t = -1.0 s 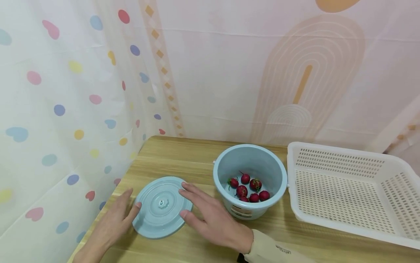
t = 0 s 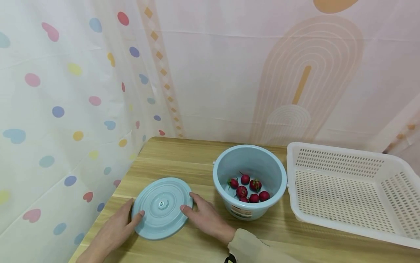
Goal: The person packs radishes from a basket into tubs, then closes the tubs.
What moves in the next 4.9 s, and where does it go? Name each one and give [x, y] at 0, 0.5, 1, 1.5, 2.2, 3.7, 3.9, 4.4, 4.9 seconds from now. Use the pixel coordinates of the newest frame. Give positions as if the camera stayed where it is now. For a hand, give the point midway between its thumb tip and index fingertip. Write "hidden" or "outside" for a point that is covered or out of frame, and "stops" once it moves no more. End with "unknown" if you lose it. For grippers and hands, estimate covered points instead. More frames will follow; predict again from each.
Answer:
light blue round tub lid: [162, 207] [161, 207] [156, 201] [154, 195] [184, 184] [244, 171] [246, 171] [249, 173] [248, 175]
left hand: [130, 204] [131, 202] [118, 197] [114, 190] [140, 179] [197, 170] [200, 171] [206, 171] [205, 172]
right hand: [178, 197] [178, 194] [174, 191] [176, 186] [210, 175] [270, 163] [273, 164] [274, 167] [271, 169]

